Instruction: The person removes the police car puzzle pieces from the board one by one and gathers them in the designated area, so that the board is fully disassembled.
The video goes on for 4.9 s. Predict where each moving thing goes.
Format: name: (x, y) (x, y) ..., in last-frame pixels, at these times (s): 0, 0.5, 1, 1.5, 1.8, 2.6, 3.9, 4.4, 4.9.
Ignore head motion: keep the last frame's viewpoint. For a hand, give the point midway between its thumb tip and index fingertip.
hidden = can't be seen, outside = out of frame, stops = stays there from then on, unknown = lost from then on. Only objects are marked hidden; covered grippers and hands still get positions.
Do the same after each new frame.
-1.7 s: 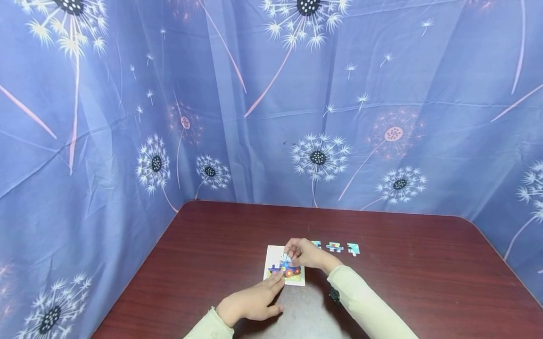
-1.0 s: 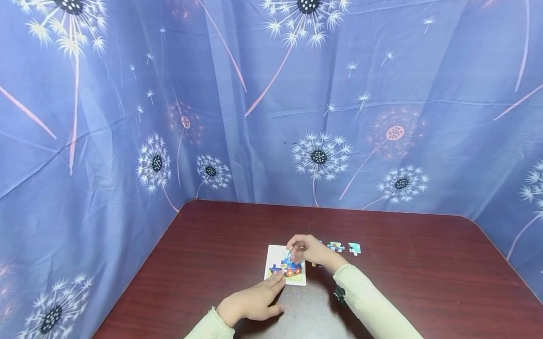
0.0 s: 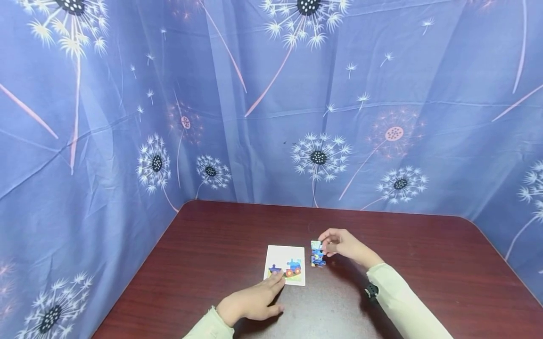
blue and white center puzzle piece: (317, 251) (335, 259) (337, 262) stops
right hand: (324, 246) (340, 252) (342, 257) (342, 256) (340, 254) (307, 250) (297, 266) (297, 263) (300, 258)

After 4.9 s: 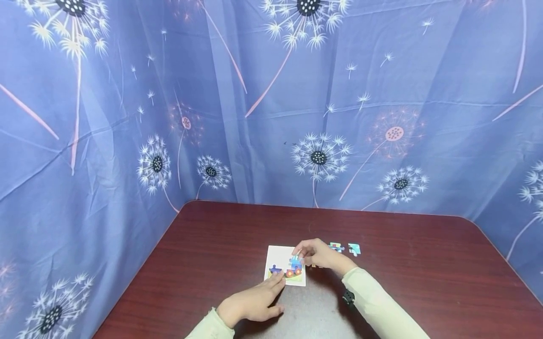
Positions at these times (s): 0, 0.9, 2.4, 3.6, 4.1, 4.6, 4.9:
blue side-edge puzzle piece: (297, 262) (329, 254) (356, 265) stops
right hand: (301, 258) (330, 250) (358, 262) (349, 252) (319, 249) (291, 255) (283, 263)

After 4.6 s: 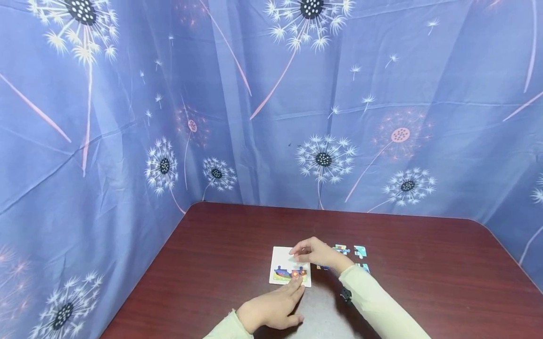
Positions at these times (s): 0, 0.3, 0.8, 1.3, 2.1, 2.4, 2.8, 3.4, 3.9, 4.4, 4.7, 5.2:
dark blue and yellow corner puzzle piece: (281, 274) (281, 274) (281, 273) (282, 272) (296, 256) (307, 259) (319, 268) (323, 279) stops
right hand: (296, 257) (287, 264) (285, 268) (285, 268) (298, 253) (310, 253) (322, 261) (328, 273) (326, 276) (324, 269) (317, 261) (296, 263)

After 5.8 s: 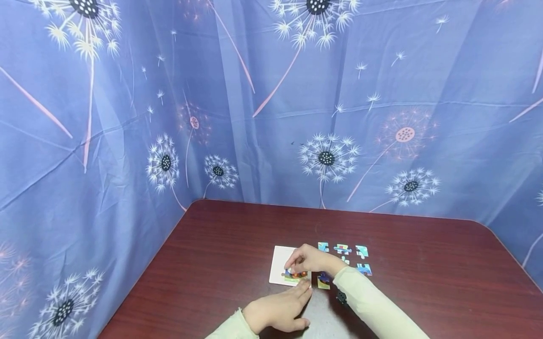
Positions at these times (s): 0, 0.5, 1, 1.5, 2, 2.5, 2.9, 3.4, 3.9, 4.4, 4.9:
red, blue and green edge puzzle piece: (290, 276) (290, 275) (291, 274) (299, 267) (328, 269) (341, 281) (344, 283) (344, 285) stops
left hand: (313, 307) (313, 307) (312, 307) (313, 307) (313, 308) (313, 308) (313, 309) (314, 310) (299, 283) (283, 264) (281, 264)
right hand: (291, 271) (291, 271) (292, 271) (303, 262) (329, 263) (344, 275) (347, 278) (345, 278) (344, 276) (327, 273) (308, 271)

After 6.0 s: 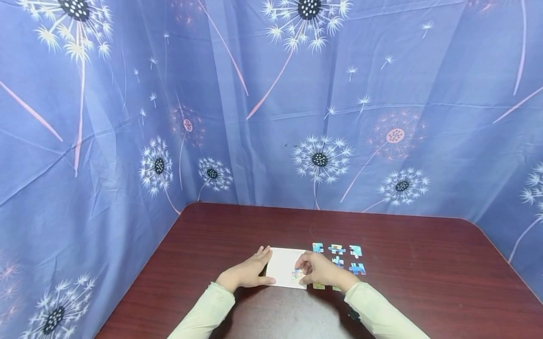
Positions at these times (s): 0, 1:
right hand: (301, 277) (313, 265)

